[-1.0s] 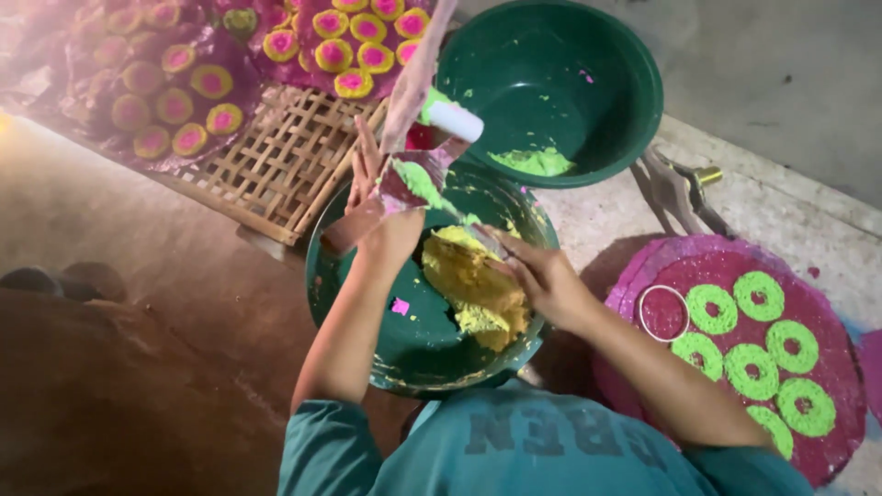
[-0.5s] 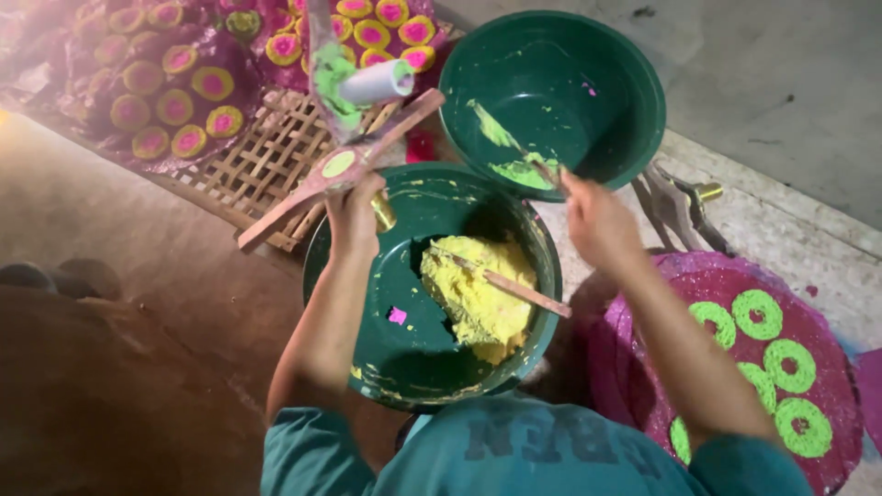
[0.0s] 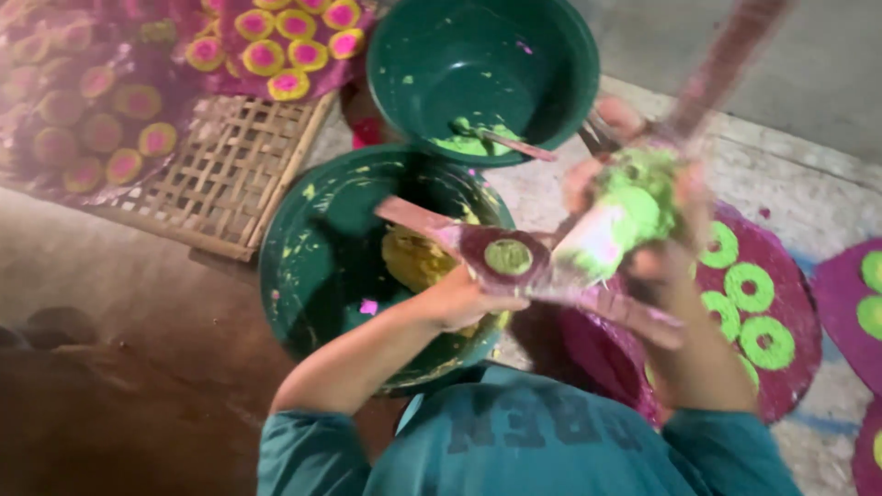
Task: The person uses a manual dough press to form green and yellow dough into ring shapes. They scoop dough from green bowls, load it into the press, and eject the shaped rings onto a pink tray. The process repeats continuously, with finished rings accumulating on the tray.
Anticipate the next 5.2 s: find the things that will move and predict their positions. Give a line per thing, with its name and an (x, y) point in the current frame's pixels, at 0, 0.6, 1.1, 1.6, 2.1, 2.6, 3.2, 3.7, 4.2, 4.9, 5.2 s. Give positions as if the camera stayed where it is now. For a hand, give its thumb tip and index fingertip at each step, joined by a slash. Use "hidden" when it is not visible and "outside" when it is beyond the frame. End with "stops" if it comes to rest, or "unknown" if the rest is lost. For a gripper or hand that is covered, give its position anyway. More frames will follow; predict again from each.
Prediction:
wooden dough press with green dough: (551, 255) (707, 270) (700, 284) (662, 255) (659, 232) (674, 261) (753, 173) (760, 183) (749, 176) stops
wooden dough press with yellow dough: (621, 151) (621, 151) (621, 151) (621, 151) (621, 151) (621, 151) (621, 151) (621, 151) (682, 106) (759, 280) (693, 244)
thin white ring mold: (615, 275) (615, 275) (615, 275) (615, 275) (615, 275) (615, 275) (605, 263) (500, 346) (514, 356) hidden hidden
left hand: (524, 303)/(537, 254) (662, 303)/(682, 281) (589, 180)/(662, 178) (547, 183)/(575, 183) (560, 160)/(585, 166) (578, 196)/(616, 198) (583, 301)/(566, 232) (506, 377)/(474, 322) (514, 371)/(503, 327) (586, 166)/(639, 168) (567, 154)/(596, 177)
right hand: (692, 179)/(625, 118) (783, 345)/(807, 248) (767, 320)/(707, 350) (694, 282)/(674, 329) (684, 270)/(675, 291) (718, 299)/(712, 321) (752, 204)/(790, 206) (672, 165)/(699, 134) (626, 150)/(653, 137) (730, 310)/(698, 348) (702, 274)/(694, 301)

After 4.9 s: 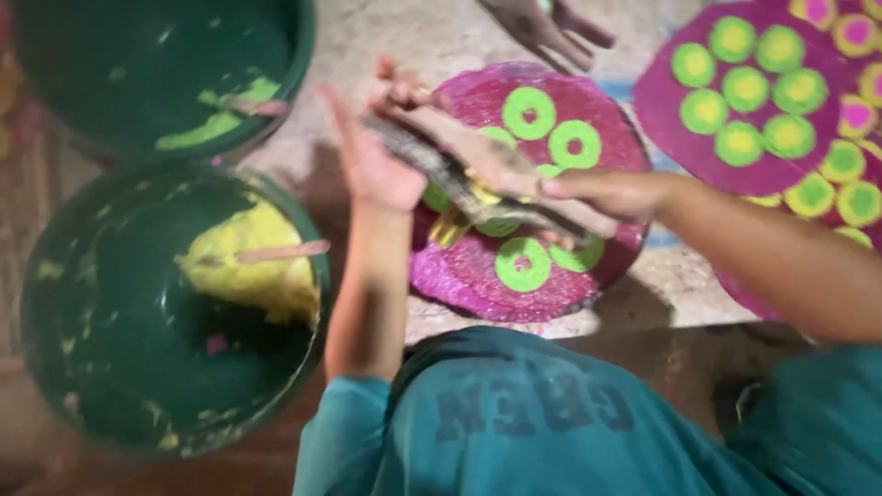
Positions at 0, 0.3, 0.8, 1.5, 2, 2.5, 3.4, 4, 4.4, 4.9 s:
wooden dough press with yellow dough: (482, 176) (403, 159) (391, 163) (474, 172) (465, 119) (436, 115) outside outside outside outside
wooden-handled spatula with yellow dough: (265, 254) (265, 254) (265, 254) (265, 254) (265, 254) (265, 254) (265, 254) (265, 254) (177, 249) (221, 285)
left hand: (324, 90)/(386, 65) (317, 78)/(361, 91) (320, 80)/(359, 102) (394, 95)/(419, 115) (385, 37)/(415, 58) (356, 28)/(392, 52) outside/(277, 466) (113, 396)/(140, 352) (129, 348)/(92, 336) (119, 347)/(85, 336)
right hand: (541, 179)/(537, 224) (515, 147)/(528, 172) (488, 159)/(496, 165) (544, 176)/(546, 178) (545, 129)/(551, 135) (513, 124)/(519, 118) outside/(315, 493) (94, 231)/outside (234, 243)/(225, 229) (262, 289)/(243, 276)

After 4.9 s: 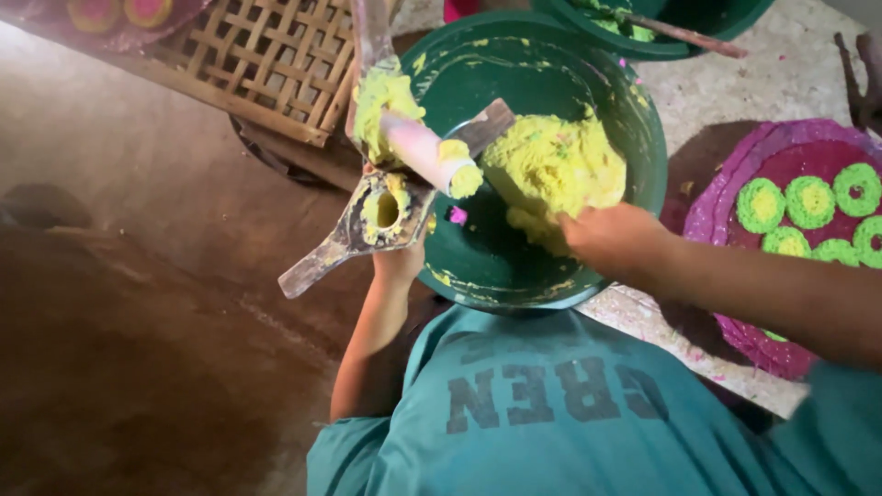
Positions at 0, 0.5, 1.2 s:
wooden dough press with yellow dough: (393, 186) (393, 170) (486, 193)
wooden-handled spatula with yellow dough: (551, 214) (619, 236) (579, 229)
left hand: (426, 206)/(421, 181) (439, 169)/(377, 114) (507, 244)/(488, 166)
right hand: (590, 242)/(567, 217) (697, 247)/(641, 221) (656, 248)/(640, 235)

